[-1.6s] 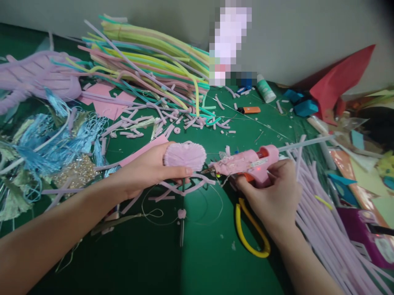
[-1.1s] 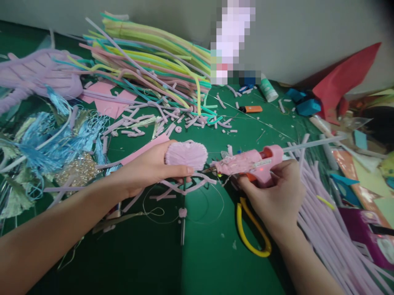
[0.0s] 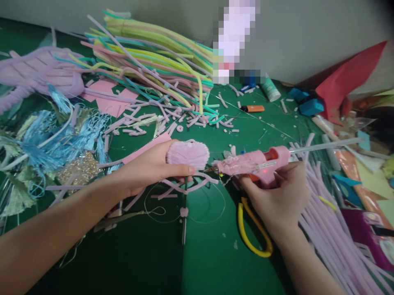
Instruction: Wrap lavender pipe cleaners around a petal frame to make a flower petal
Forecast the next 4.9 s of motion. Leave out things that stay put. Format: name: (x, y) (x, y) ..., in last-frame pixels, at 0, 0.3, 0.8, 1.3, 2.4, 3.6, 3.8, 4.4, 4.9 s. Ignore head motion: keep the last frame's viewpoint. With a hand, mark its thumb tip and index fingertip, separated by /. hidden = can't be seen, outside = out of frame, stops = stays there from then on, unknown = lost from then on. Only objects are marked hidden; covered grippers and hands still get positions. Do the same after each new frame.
lavender pipe-cleaner petal on wire frame: (188, 155) (189, 155) (188, 155) (188, 155) (188, 157) (193, 162) (199, 165) (197, 167) (201, 163)
pink hot glue gun: (259, 162) (260, 162) (259, 162) (261, 162) (263, 155) stops
left hand: (201, 169)/(196, 161) (201, 169)/(196, 161) (200, 169)/(195, 161) (201, 169)/(195, 163) (198, 163)/(197, 162) (204, 179)/(199, 167) (210, 184)/(205, 168) (207, 188)/(205, 176) (198, 184)/(200, 173)
right hand: (240, 172)/(270, 175) (240, 172)/(272, 176) (241, 172)/(271, 176) (240, 171)/(273, 176) (215, 181)/(216, 180) (276, 182)/(268, 174) (216, 182)/(213, 191) (210, 184)/(209, 190) (211, 186)/(202, 187)

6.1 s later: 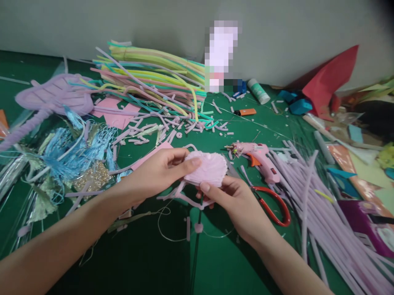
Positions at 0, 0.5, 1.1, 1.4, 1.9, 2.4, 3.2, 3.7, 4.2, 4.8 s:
lavender pipe-cleaner petal on wire frame: (206, 169) (200, 164) (200, 168) (199, 166) (216, 161) (217, 166) (218, 169) (223, 175) (215, 174) (202, 163)
left hand: (204, 166)/(187, 175) (197, 161)/(192, 158) (199, 164)/(189, 162) (197, 162)/(185, 162) (203, 146)/(218, 155) (195, 177)/(191, 176) (197, 183)/(194, 184) (206, 187)/(201, 187) (208, 181)/(195, 183) (204, 166)/(203, 157)
right hand: (198, 186)/(198, 190) (211, 183)/(204, 183) (210, 179)/(210, 187) (211, 177)/(209, 186) (243, 162)/(206, 167) (229, 171)/(213, 172) (224, 173)/(209, 180) (214, 178)/(211, 188) (229, 163)/(209, 191) (212, 186)/(212, 174)

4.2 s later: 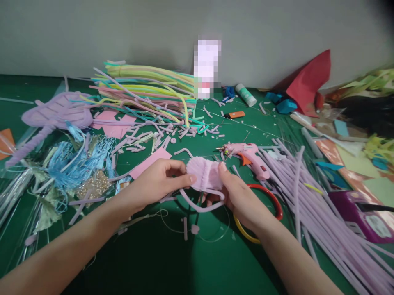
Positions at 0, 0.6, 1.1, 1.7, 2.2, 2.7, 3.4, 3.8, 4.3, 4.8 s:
lavender pipe-cleaner petal on wire frame: (205, 175) (193, 165) (188, 164) (185, 160) stops
pink hot glue gun: (249, 154) (249, 154) (249, 154) (249, 154) (248, 152) (258, 160) (251, 166) stops
left hand: (199, 181)/(188, 184) (195, 168)/(195, 159) (194, 170)/(186, 160) (192, 166)/(186, 157) (191, 162)/(187, 156) (193, 169)/(189, 154) (189, 164)/(188, 159) (190, 161)/(189, 159) (189, 165)/(189, 162) (190, 166)/(188, 160)
right hand: (217, 163)/(201, 190) (203, 185)/(204, 175) (207, 183)/(211, 174) (209, 193)/(202, 184) (237, 163)/(252, 161) (238, 171)/(264, 164) (239, 175)/(249, 187) stops

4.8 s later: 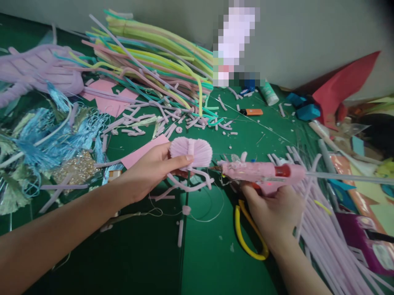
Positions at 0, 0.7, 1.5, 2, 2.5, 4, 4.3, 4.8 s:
pink hot glue gun: (266, 173) (265, 174) (278, 158) (281, 161) stops
left hand: (197, 163)/(195, 156) (200, 159)/(198, 152) (199, 157)/(196, 154) (200, 168)/(200, 156) (200, 168)/(196, 161) (202, 173)/(201, 162) (202, 175)/(201, 163) (206, 176)/(202, 162)
right hand: (245, 180)/(256, 194) (245, 181)/(257, 197) (260, 169)/(281, 179) (213, 182)/(209, 184) (226, 173)/(218, 176) (209, 165)/(212, 179) (210, 167)/(207, 179) (219, 162)/(206, 180)

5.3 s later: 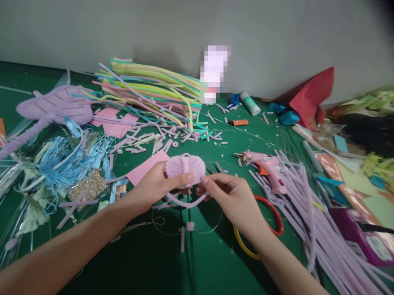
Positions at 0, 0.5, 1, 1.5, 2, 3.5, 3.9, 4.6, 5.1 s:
lavender pipe-cleaner petal on wire frame: (185, 171) (187, 171) (184, 172) (183, 172) (183, 173) (183, 173) (189, 168) (196, 183) (197, 183)
left hand: (198, 178)/(191, 184) (201, 181)/(193, 183) (194, 173)/(194, 175) (196, 176)/(194, 177) (198, 182)/(193, 182) (190, 168)/(190, 178) (182, 154)/(190, 165) (195, 172)/(188, 177) (194, 170)/(188, 179)
right hand: (200, 177)/(197, 189) (201, 179)/(200, 190) (194, 188)/(196, 181) (204, 175)/(202, 187) (197, 183)/(198, 190) (199, 181)/(198, 189) (204, 174)/(202, 181) (198, 177)/(196, 179) (201, 170)/(195, 179)

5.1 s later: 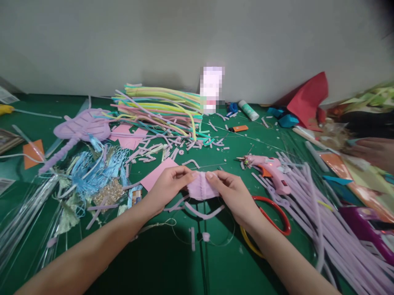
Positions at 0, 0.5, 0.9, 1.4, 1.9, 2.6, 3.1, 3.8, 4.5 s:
lavender pipe-cleaner petal on wire frame: (203, 185) (208, 180) (205, 179) (224, 187) (242, 202) (205, 180) (211, 186) (211, 184) (203, 174)
left hand: (200, 173)/(195, 183) (194, 166)/(186, 176) (193, 172)/(185, 187) (194, 163)/(192, 182) (217, 207)/(210, 212) (194, 171)/(192, 181) (204, 186)/(192, 193) (204, 185)/(193, 192) (198, 175)/(190, 183)
right hand: (206, 174)/(201, 182) (214, 170)/(210, 180) (211, 171)/(210, 181) (225, 174)/(221, 175) (229, 180)/(233, 182) (220, 172)/(208, 178) (214, 172)/(211, 179) (211, 174)/(208, 178) (206, 189)/(204, 187)

